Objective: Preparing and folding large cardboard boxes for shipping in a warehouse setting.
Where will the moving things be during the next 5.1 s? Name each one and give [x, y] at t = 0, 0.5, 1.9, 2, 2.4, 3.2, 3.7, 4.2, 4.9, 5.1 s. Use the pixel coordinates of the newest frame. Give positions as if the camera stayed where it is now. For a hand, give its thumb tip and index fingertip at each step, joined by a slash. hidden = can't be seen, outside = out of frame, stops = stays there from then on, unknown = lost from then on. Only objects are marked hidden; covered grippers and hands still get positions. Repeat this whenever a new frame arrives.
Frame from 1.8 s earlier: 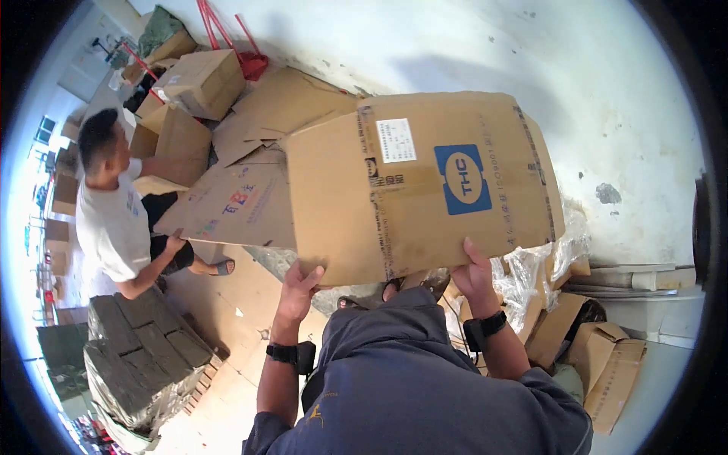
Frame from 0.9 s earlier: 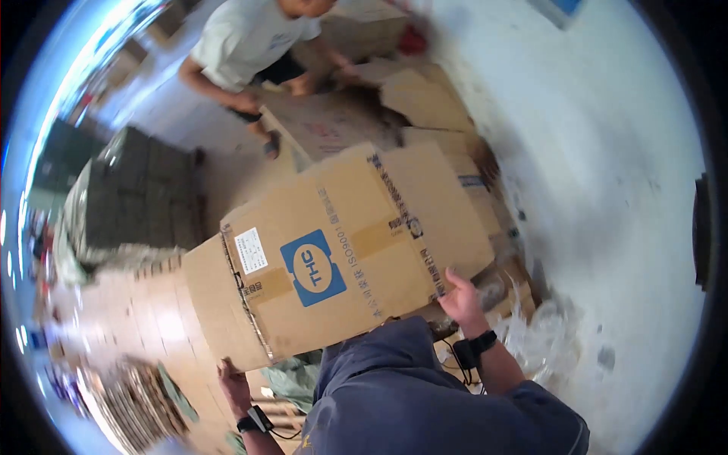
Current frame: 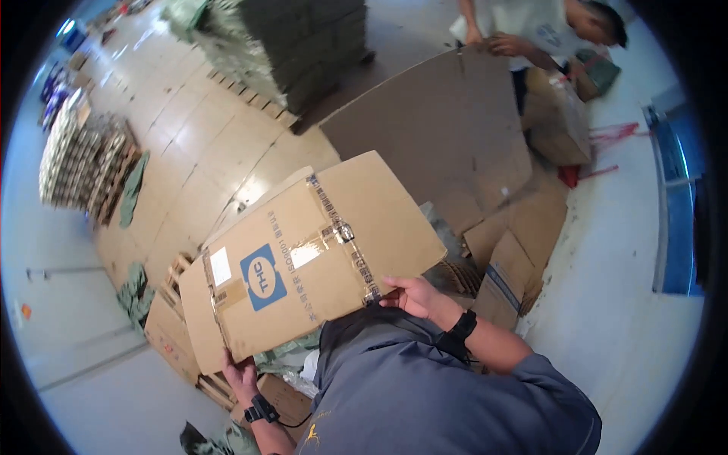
flattened cardboard box with blue THC logo: [301, 262] [220, 317] [283, 310] [291, 305] [300, 283] [300, 314] [297, 360] [315, 389] [321, 430] [325, 449]
left hand: [220, 349]/[225, 339] [210, 375]/[214, 373] [375, 406]/[380, 401] [405, 397]/[410, 393] [391, 379]/[396, 374] [371, 445]/[370, 450] [424, 427]/[420, 429] [438, 408]/[438, 410] [359, 417]/[366, 416] [364, 437]/[370, 438]
right hand: [389, 275]/[379, 278] [426, 251]/[427, 252] [270, 248]/[272, 239] [277, 249]/[281, 239] [290, 243]/[293, 232] [275, 277]/[273, 269] [252, 338]/[251, 331] [259, 368]/[257, 368] [269, 423]/[275, 426] [261, 422]/[265, 432]

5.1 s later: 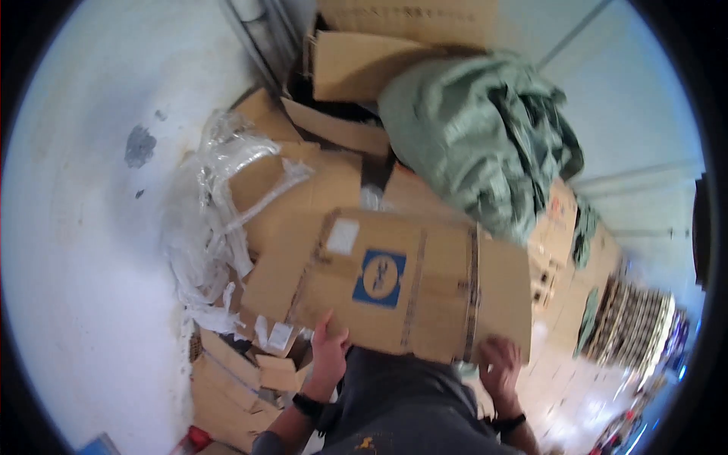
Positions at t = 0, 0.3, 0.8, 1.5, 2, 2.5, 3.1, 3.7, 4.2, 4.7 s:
flattened cardboard box with blue THC logo: [392, 282] [417, 262] [456, 307] [481, 364] [429, 390] [421, 406] [497, 393] [570, 374] [583, 361] [597, 381]
left hand: [344, 331]/[332, 310] [342, 327]/[332, 298] [341, 329]/[342, 293] [476, 268]/[478, 266] [501, 408]/[498, 406] [492, 409]/[488, 406] [510, 369]/[509, 368] [575, 359]/[572, 360] [585, 359]/[581, 362] [601, 373]/[599, 373]
right hand: [486, 360]/[485, 345] [488, 364]/[524, 346] [451, 407]/[486, 408] [382, 445]/[392, 454] [203, 352]/[198, 341] [268, 437]/[263, 429] outside [483, 448]/[480, 449] [563, 429]/[560, 427] [590, 415]/[586, 414]

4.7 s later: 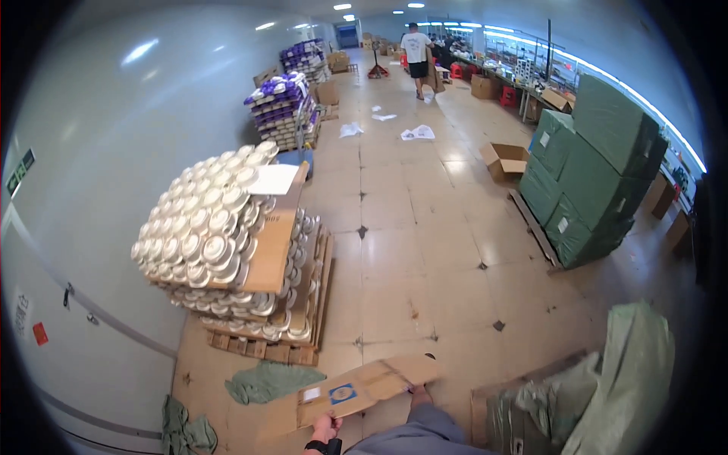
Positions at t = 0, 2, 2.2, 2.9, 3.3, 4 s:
flattened cardboard box with blue THC logo: [350, 394] hidden [465, 108] [484, 83] [501, 60] [531, 65]
left hand: [329, 412]/[332, 411] [402, 159]/[399, 162] [409, 134]/[408, 137] [433, 126]/[431, 127] [460, 103]/[460, 104] [513, 105]/[513, 107]
right hand: [416, 392]/[418, 392] [483, 172]/[486, 176] [474, 174]/[476, 179] [491, 133]/[491, 134] [507, 102]/[511, 105] [537, 105]/[535, 105]

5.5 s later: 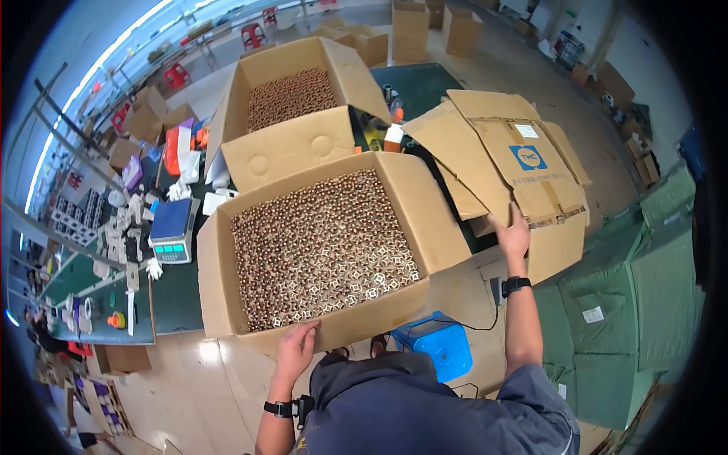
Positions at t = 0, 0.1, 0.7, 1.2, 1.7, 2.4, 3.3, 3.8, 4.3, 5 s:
plain cardboard sheet with Chinese characters: [457, 150] [462, 152] [347, 98] [260, 202] [296, 257] [309, 219] [192, 240] [184, 273] [196, 294] [255, 294]
left hand: [312, 330]/[316, 324] [312, 327]/[316, 321] [274, 266]/[263, 245] [225, 281]/[209, 268] [238, 283]/[233, 263] [229, 253]/[228, 240] [200, 274]/[203, 262] [208, 306]/[198, 279] [160, 335]/[158, 317] [220, 342]/[215, 326]
right hand: [501, 219]/[514, 203] [506, 227]/[514, 208] [491, 166]/[488, 151] [373, 231]/[367, 218] [451, 217]/[455, 203] [436, 256]/[441, 232] [357, 183]/[333, 180] [284, 241]/[314, 199] [319, 239]/[339, 202] [376, 223]/[390, 204]

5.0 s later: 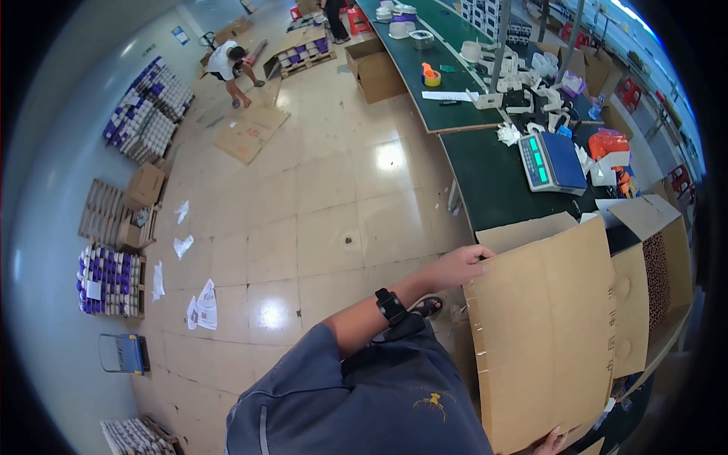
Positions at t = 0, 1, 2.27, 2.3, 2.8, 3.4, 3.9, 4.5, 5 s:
plain cardboard sheet with Chinese characters: [546, 336] [535, 341] [559, 358] stops
left hand: [486, 272]/[497, 259] [478, 305]/[489, 264] [501, 325]/[535, 278] [498, 324]/[534, 278] [493, 323]/[523, 274] [498, 316]/[531, 266] [501, 320]/[527, 267] [502, 318]/[536, 282] [509, 320]/[529, 306]
right hand: [565, 425]/[569, 423] [546, 424]/[553, 424] [563, 436]/[566, 440] [563, 435]/[566, 439] [565, 424]/[569, 428] [564, 425]/[565, 428] [568, 419]/[572, 423] [514, 439]/[540, 420] [518, 436]/[540, 417]

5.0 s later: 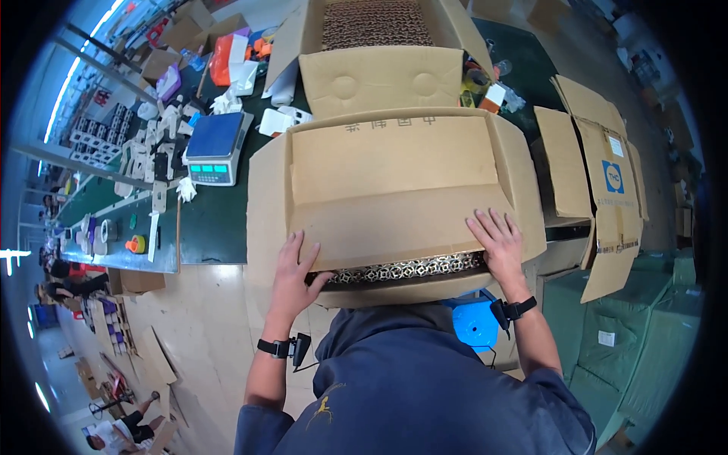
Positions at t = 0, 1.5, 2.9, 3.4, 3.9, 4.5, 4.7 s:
left hand: [329, 272]/[319, 246] [379, 190]/[368, 153] [362, 270]/[374, 229] [371, 277]/[376, 234] [329, 266]/[349, 232] [314, 258]/[346, 229] [312, 261]/[346, 232]
right hand: [489, 242]/[470, 220] [479, 244]/[467, 218] [438, 177]/[455, 144] [426, 255]/[424, 206] [476, 257]/[462, 212] [478, 252]/[464, 211] [483, 247]/[469, 220]

